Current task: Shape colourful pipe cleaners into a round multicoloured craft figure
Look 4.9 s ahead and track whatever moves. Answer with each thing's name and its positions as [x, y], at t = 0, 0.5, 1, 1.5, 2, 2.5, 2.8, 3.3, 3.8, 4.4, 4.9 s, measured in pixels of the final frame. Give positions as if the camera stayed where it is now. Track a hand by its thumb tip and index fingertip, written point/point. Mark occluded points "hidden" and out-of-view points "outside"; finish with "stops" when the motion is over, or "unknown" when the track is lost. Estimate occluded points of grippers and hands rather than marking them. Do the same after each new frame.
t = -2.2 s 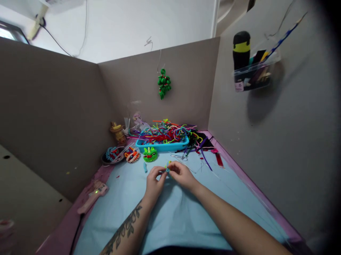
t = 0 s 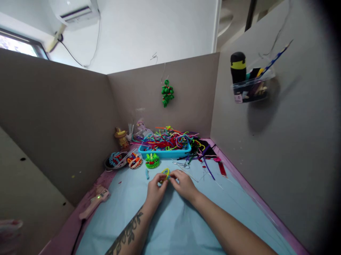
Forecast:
left hand: [167, 180]/[167, 177] [168, 180]/[168, 178] [168, 179]/[167, 176] [168, 177]/[160, 170] [169, 179]/[162, 171] [169, 179]/[163, 171] [169, 178]/[162, 171] [169, 180]/[165, 174] [168, 181]/[167, 180] [167, 182]/[169, 183] [170, 182]/[173, 182]

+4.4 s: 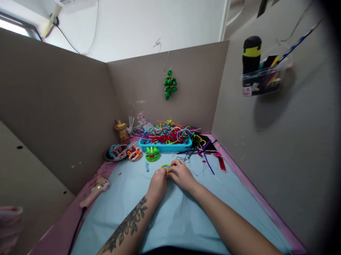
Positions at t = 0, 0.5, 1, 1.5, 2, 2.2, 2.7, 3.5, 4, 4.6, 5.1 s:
round multicoloured pipe cleaner figure: [166, 169] [167, 167] [171, 163] [170, 168] [165, 167] stops
left hand: [167, 175]/[169, 176] [169, 175]/[172, 176] [160, 166]/[159, 161] [166, 170]/[165, 163] [161, 168]/[160, 163] [163, 168]/[160, 163] [167, 170]/[162, 163] [163, 168]/[160, 163] [163, 169]/[161, 164] [163, 169]/[160, 164] [167, 170]/[162, 163]
right hand: [170, 173]/[167, 173] [171, 173]/[170, 175] [175, 165]/[175, 166] [175, 167]/[174, 165] [173, 169]/[173, 166] [173, 167]/[174, 163] [175, 165]/[175, 165] [175, 169]/[174, 167] [175, 170]/[174, 167] [175, 168]/[173, 166] [176, 167]/[174, 166]

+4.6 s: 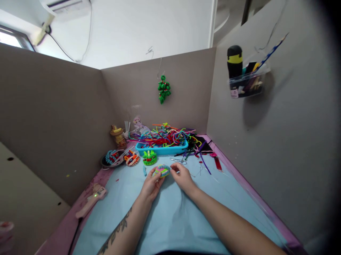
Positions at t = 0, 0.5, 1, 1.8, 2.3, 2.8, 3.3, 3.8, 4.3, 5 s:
left hand: [161, 173]/[158, 167] [164, 173]/[159, 167] [168, 176]/[162, 168] [168, 176]/[162, 167] [168, 176]/[163, 168] [167, 177]/[165, 169] [168, 177]/[168, 173] [163, 175]/[167, 170] [164, 176]/[166, 173] [163, 176]/[166, 175]
right hand: [172, 171]/[171, 169] [174, 170]/[171, 169] [173, 170]/[170, 170] [174, 167]/[174, 170] [174, 167]/[174, 170] [171, 170]/[172, 172] [170, 173]/[170, 175] [168, 173]/[166, 176] [168, 173]/[166, 175] [166, 176]/[163, 177]

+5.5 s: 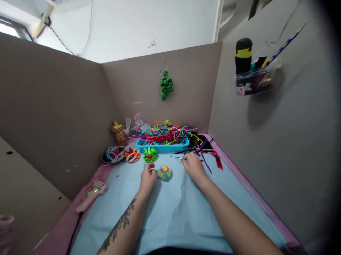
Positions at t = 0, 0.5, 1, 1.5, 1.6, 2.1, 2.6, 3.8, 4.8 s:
round multicoloured pipe cleaner figure: [165, 174] [168, 170] [165, 167] [162, 164] [162, 164] [160, 163] [167, 166] [159, 168] [165, 172]
left hand: [154, 170]/[154, 164] [158, 169]/[154, 164] [161, 168]/[161, 165] [160, 170]/[159, 163] [160, 171]/[159, 163] [165, 175]/[164, 163] [166, 175]/[171, 172] [154, 162]/[159, 163] [167, 174]/[165, 164]
right hand: [183, 160]/[184, 162] [173, 170]/[172, 166] [174, 169]/[172, 166] [173, 167]/[172, 159] [173, 167]/[172, 160] [167, 171]/[168, 158] [173, 164]/[170, 160] [168, 171]/[167, 165] [170, 169]/[168, 169]

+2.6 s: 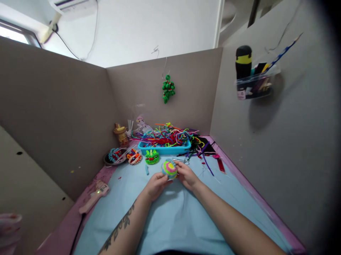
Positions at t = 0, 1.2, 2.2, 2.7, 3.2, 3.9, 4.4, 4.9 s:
round multicoloured pipe cleaner figure: [169, 169] [162, 170] [168, 175] [167, 175] [166, 176] [163, 171] [166, 171] [166, 172]
left hand: [169, 178]/[173, 175] [156, 164]/[162, 166] [170, 177]/[167, 166] [169, 176]/[167, 166] [167, 172]/[167, 168] [158, 166]/[157, 165] [161, 168]/[163, 165] [162, 168]/[163, 166]
right hand: [175, 167]/[172, 162] [170, 174]/[170, 168] [172, 171]/[171, 171] [172, 173]/[169, 171] [171, 174]/[169, 175] [172, 171]/[171, 168] stops

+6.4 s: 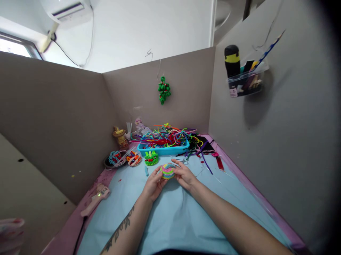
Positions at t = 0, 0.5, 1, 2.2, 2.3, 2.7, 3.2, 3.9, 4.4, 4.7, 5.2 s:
round multicoloured pipe cleaner figure: [169, 171] [171, 168] [168, 175] [167, 180] stops
small light blue pipe cleaner piece: [147, 171] [147, 171] [147, 171] [164, 175] [164, 175] [166, 174] [167, 174] hidden hidden hidden hidden
left hand: [163, 172]/[162, 166] [141, 164]/[140, 160] [148, 168]/[143, 165] [166, 176]/[168, 173] [166, 176]/[168, 173] [166, 176]/[168, 175] [164, 176]/[166, 174] [161, 178]/[164, 177] [162, 179]/[165, 177] [163, 178]/[166, 177] [164, 179]/[167, 179]
right hand: [173, 170]/[173, 161] [175, 169]/[176, 158] [171, 177]/[171, 164] [171, 172]/[170, 175] [171, 172]/[170, 175] [171, 174]/[169, 177] [170, 175]/[167, 174] [170, 181]/[163, 171] [169, 180]/[163, 173] [170, 178]/[163, 173] [173, 178]/[164, 171]

